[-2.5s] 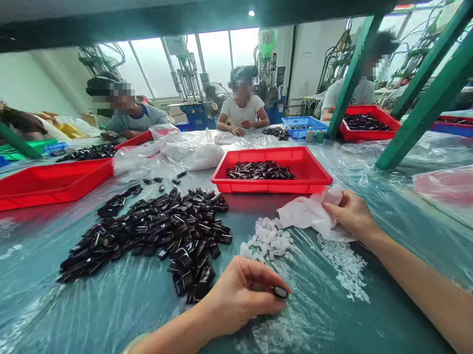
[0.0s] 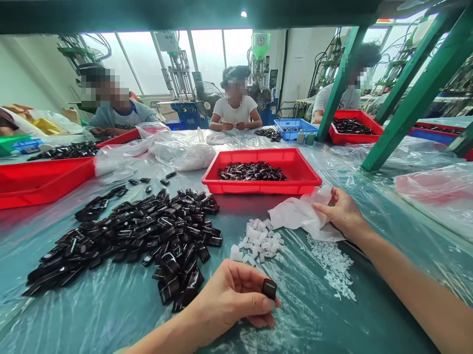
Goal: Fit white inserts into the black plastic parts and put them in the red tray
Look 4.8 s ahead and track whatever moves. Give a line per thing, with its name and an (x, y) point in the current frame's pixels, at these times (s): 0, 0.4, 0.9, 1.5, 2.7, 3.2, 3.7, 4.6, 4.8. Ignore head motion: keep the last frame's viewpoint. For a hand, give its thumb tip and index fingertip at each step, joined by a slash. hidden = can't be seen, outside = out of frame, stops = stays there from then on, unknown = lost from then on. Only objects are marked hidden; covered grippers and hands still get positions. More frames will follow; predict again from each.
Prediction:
black plastic part: (269, 289) (268, 287) (270, 287) (267, 283) (263, 281) (265, 276) (263, 278) (275, 299) (275, 301)
white plastic insert: hidden hidden (280, 244) (267, 275) (262, 271) hidden hidden hidden hidden
small thin white insert: hidden hidden hidden hidden hidden hidden (301, 249) (277, 290) (278, 292)
left hand: (280, 305)/(280, 298) (282, 303)/(279, 297) (282, 303)/(278, 296) (282, 296)/(280, 291) (273, 291)/(273, 299) (276, 286)/(274, 288) (274, 282)/(274, 282) (283, 311)/(292, 301) (283, 314)/(294, 306)
right hand: (320, 193)/(320, 183) (283, 241)/(276, 243) (284, 245)/(277, 245) (272, 279)/(267, 283) (268, 280)/(261, 289) (275, 270)/(264, 273) (308, 247)/(308, 259) (278, 285)/(283, 293) (277, 287)/(281, 294)

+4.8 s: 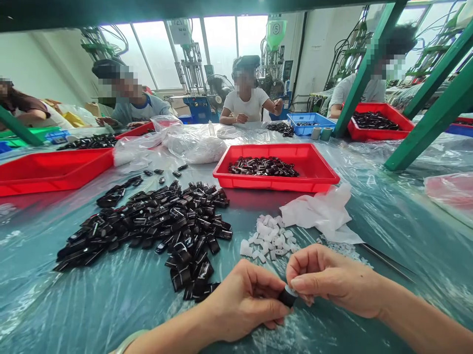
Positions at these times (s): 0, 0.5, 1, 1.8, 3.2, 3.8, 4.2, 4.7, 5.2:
black plastic part: (287, 298) (288, 299) (287, 300) (278, 278) hidden hidden hidden hidden hidden
black plastic part: hidden hidden hidden hidden hidden (241, 228) (269, 261) (271, 269) (272, 269)
small thin white insert: (291, 290) (291, 292) (290, 293) (278, 258) hidden hidden hidden hidden hidden
left hand: (297, 312)/(308, 306) (292, 315)/(308, 312) (289, 315)/(305, 318) (277, 261)/(289, 285) (253, 201)/(253, 203) (245, 231)/(245, 237) (274, 246)/(276, 257) (275, 261)/(276, 269) (280, 275)/(279, 271)
right hand: (291, 285)/(294, 292) (292, 292)/(292, 293) (290, 294)/(292, 291) (288, 267)/(273, 258) (285, 281)/(267, 260) (284, 275)/(268, 254) (283, 281)/(268, 251) (296, 248)/(290, 224) (331, 192)/(333, 192)

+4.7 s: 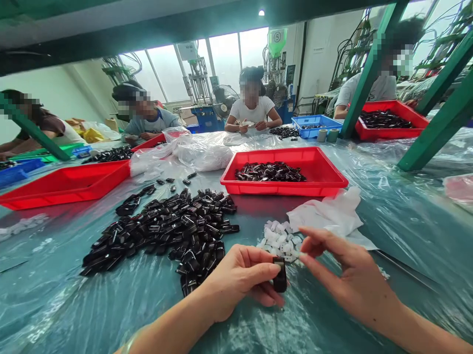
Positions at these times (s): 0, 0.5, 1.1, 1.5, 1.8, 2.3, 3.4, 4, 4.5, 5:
small translucent glue bottle: (350, 200) (346, 200) (313, 243) (307, 252) (306, 255) (308, 260) (308, 262) stops
black plastic part: (279, 275) (281, 276) (288, 288) (289, 293) (290, 296) (291, 301) (293, 305) stops
left hand: (283, 267)/(285, 275) (288, 281)/(288, 277) (298, 297)/(299, 297) (299, 303)/(299, 307) (298, 303)/(296, 310) (299, 309)/(299, 316) (300, 313)/(303, 319) (300, 314)/(304, 315) (301, 317)/(301, 321) (301, 316)/(303, 319)
right hand: (305, 254)/(297, 230) (340, 196)/(342, 195) (325, 237)/(300, 232) (320, 248)/(296, 248) (322, 249)/(294, 251) (318, 255)/(299, 257) (321, 258)/(298, 263) (321, 261)/(300, 264) (314, 259)/(298, 262) (317, 258)/(300, 262)

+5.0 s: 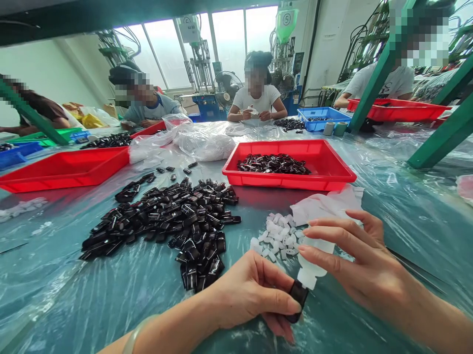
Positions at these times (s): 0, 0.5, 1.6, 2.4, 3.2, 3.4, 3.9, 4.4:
small translucent glue bottle: (315, 258) (313, 258) (313, 256) (314, 259) (360, 193) (362, 193) (367, 194) (367, 194)
black plastic part: (297, 300) (299, 302) (297, 299) (298, 300) (295, 290) (293, 287) (289, 280) (291, 280)
left hand: (304, 310)/(306, 313) (304, 312)/(307, 315) (306, 308)/(307, 311) (306, 311)/(306, 311) (305, 301)/(305, 295) (303, 299)/(302, 294) (299, 286)/(299, 285) (299, 284)/(301, 286)
right hand: (324, 252)/(305, 256) (324, 251)/(305, 256) (325, 254)/(305, 255) (328, 249)/(307, 257) (349, 191)/(349, 187) (354, 191)/(354, 188) (360, 193)/(396, 171) (307, 250)/(307, 256)

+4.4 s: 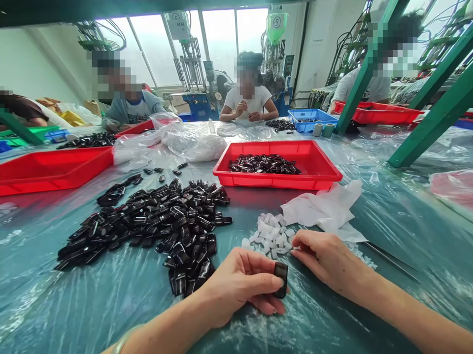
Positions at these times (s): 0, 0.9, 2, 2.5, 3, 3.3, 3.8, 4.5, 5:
black plastic part: (280, 279) (283, 282) (281, 290) (282, 283) (281, 278) (280, 275) (283, 283) stops
white plastic insert: (293, 249) (281, 265) hidden hidden hidden hidden hidden hidden hidden
small thin white insert: hidden hidden hidden hidden hidden hidden (304, 240) (286, 269) (284, 267)
left hand: (288, 283)/(290, 285) (292, 286)/(291, 287) (298, 295)/(295, 297) (293, 288)/(290, 292) (288, 280)/(290, 285) (280, 264)/(288, 284) (290, 287)/(293, 288) (296, 288)/(298, 289) (295, 285)/(299, 285)
right hand: (296, 248)/(297, 254) (287, 268)/(275, 276) (290, 279)/(292, 307) (298, 271)/(289, 284) (330, 234)/(330, 246) (326, 237)/(329, 251) (310, 242)/(310, 254) (289, 263)/(288, 280) (288, 268)/(285, 274)

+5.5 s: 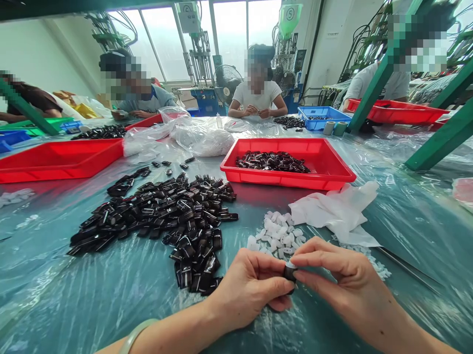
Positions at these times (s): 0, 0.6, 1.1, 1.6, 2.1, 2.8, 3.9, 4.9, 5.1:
black plastic part: (290, 276) (285, 270) (276, 161) hidden hidden hidden hidden hidden hidden
black plastic part: hidden hidden hidden hidden hidden (300, 267) (302, 274) (294, 278) (293, 277)
left hand: (301, 282)/(303, 279) (297, 274)/(297, 276) (283, 157)/(280, 160) (231, 263)/(234, 269) (223, 277)/(230, 281) (302, 260)/(298, 281) (301, 274)/(313, 289) (298, 269)/(307, 285) (298, 268)/(305, 283)
right hand: (297, 271)/(284, 267) (297, 267)/(280, 261) (298, 260)/(284, 241) (295, 263)/(282, 251) (296, 266)/(284, 259) (303, 260)/(299, 265) (300, 250)/(297, 272) (300, 246)/(304, 276) (319, 234)/(314, 249)

